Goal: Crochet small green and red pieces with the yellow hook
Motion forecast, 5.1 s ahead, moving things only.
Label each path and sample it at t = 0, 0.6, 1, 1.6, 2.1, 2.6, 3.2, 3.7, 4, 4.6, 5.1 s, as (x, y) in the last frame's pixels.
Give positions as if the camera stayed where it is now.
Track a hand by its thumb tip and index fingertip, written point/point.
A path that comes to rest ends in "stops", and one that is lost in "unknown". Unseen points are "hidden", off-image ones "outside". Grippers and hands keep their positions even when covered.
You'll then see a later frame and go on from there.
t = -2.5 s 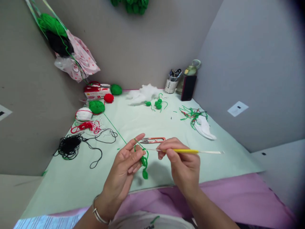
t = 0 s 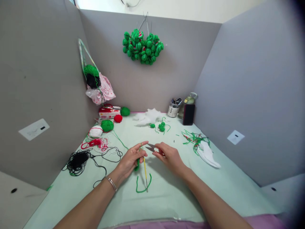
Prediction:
yellow crochet hook: (145, 168) (144, 169) (144, 156) (161, 143) (156, 152) (151, 156) (159, 146) (166, 142) stops
small green crochet piece: (137, 165) (134, 169) (135, 162) (137, 163) (141, 166) (139, 166) (137, 165) (136, 161) (135, 161) (139, 161) (144, 161)
red thread snips: (153, 148) (153, 153) (153, 156) (154, 162) (154, 162) (154, 162) (154, 162) (151, 154) (151, 151) (149, 155) (153, 156)
left hand: (148, 150)/(148, 142) (145, 150)/(146, 144) (141, 146)/(145, 144) (145, 149)/(146, 151) (150, 155)/(149, 160) unknown
right hand: (153, 151)/(153, 150) (149, 153)/(149, 148) (144, 155)/(145, 158) (156, 142)/(155, 145) (150, 153)/(152, 158) (153, 155)/(151, 159) (157, 146)/(155, 147) (154, 153)/(152, 156) (151, 150)/(150, 155) (149, 152)/(149, 150) (144, 159)/(143, 157)

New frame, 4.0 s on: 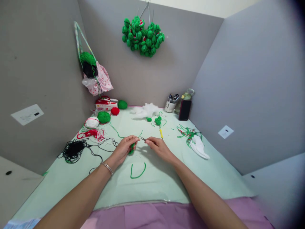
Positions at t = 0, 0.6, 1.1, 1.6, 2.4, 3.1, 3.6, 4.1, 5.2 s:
small green crochet piece: (132, 149) (135, 149) (139, 149) (152, 136) (152, 136) (161, 133) (163, 137) (166, 140) (166, 140)
red thread snips: (147, 141) (145, 144) (148, 146) (151, 147) (151, 147) (151, 147) (151, 147) (143, 141) (147, 143)
left hand: (139, 138)/(140, 136) (140, 138)/(140, 140) (143, 140)/(141, 141) (148, 144)/(146, 146) (145, 142)/(142, 146) (142, 140)/(143, 142) (143, 141)/(143, 144) (148, 151)/(146, 155) (96, 127)/(94, 123)
right hand: (147, 140)/(145, 145) (145, 142)/(145, 141) (140, 148)/(139, 146) (155, 134)/(155, 136) (162, 127)/(160, 129) (163, 126)/(163, 129) (157, 132)/(155, 131) (146, 142)/(141, 140) (146, 146)/(143, 148)

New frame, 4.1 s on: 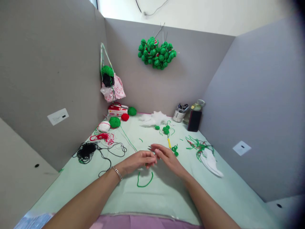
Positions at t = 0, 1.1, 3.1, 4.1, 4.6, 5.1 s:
red thread snips: (152, 149) (156, 152) (159, 152) stops
loose red yarn: (102, 137) (105, 137) (170, 140) (146, 159) (149, 158) (150, 158)
left hand: (157, 160)/(155, 164) (108, 131)/(107, 127) unknown
right hand: (155, 150)/(150, 148) (154, 155)/(152, 156) (175, 136)/(176, 142) (142, 135)/(144, 139) (167, 122)/(164, 123) (173, 120)/(171, 121)

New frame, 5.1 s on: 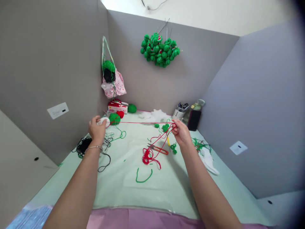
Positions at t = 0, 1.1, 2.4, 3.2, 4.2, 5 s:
loose red yarn: (149, 155) (150, 145) (208, 134) (163, 153) (158, 155) (158, 153)
left hand: (105, 118)/(99, 114) (122, 120)/(122, 119) (95, 114)/(92, 114) unknown
right hand: (174, 118)/(171, 119) (151, 147)/(152, 147) unknown

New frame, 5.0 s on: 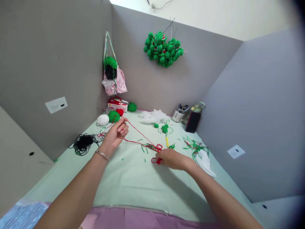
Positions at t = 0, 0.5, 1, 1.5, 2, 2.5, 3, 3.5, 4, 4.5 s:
yellow crochet hook: (167, 142) (167, 142) (169, 136) (157, 150) (164, 143) (162, 136) (162, 135) (163, 135) (167, 136) (171, 136)
loose red yarn: (157, 153) (121, 129) (123, 131) (124, 132) (124, 131) (128, 130) stops
left hand: (127, 116)/(128, 122) (136, 122)/(138, 128) (151, 137)/(152, 142) (153, 139)/(152, 141) (150, 137)/(146, 138) (148, 135)/(145, 137) (149, 134)/(147, 136) (150, 134)/(147, 138) (152, 136)/(153, 141) (152, 139)/(150, 143)
right hand: (159, 159)/(161, 159) (160, 131)/(160, 131) (168, 136)/(167, 134) (158, 152)/(153, 147) (161, 146)/(157, 140) (177, 136)/(174, 136) (181, 135)/(175, 135) (178, 135)/(178, 135) (183, 134)/(182, 135) (187, 133)/(186, 134)

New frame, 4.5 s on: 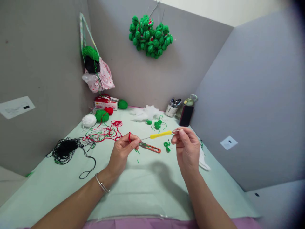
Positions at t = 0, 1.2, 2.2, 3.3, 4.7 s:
yellow crochet hook: (161, 135) (176, 141) (162, 138) (158, 136) (154, 143)
left hand: (140, 139)/(139, 145) (138, 136)/(145, 139) (149, 155)/(151, 136) (149, 148)/(152, 149) (149, 144)/(147, 143)
right hand: (179, 130)/(178, 131) (165, 141)/(161, 141) (157, 142)/(153, 147) (149, 142)/(149, 141) (144, 149)/(146, 147)

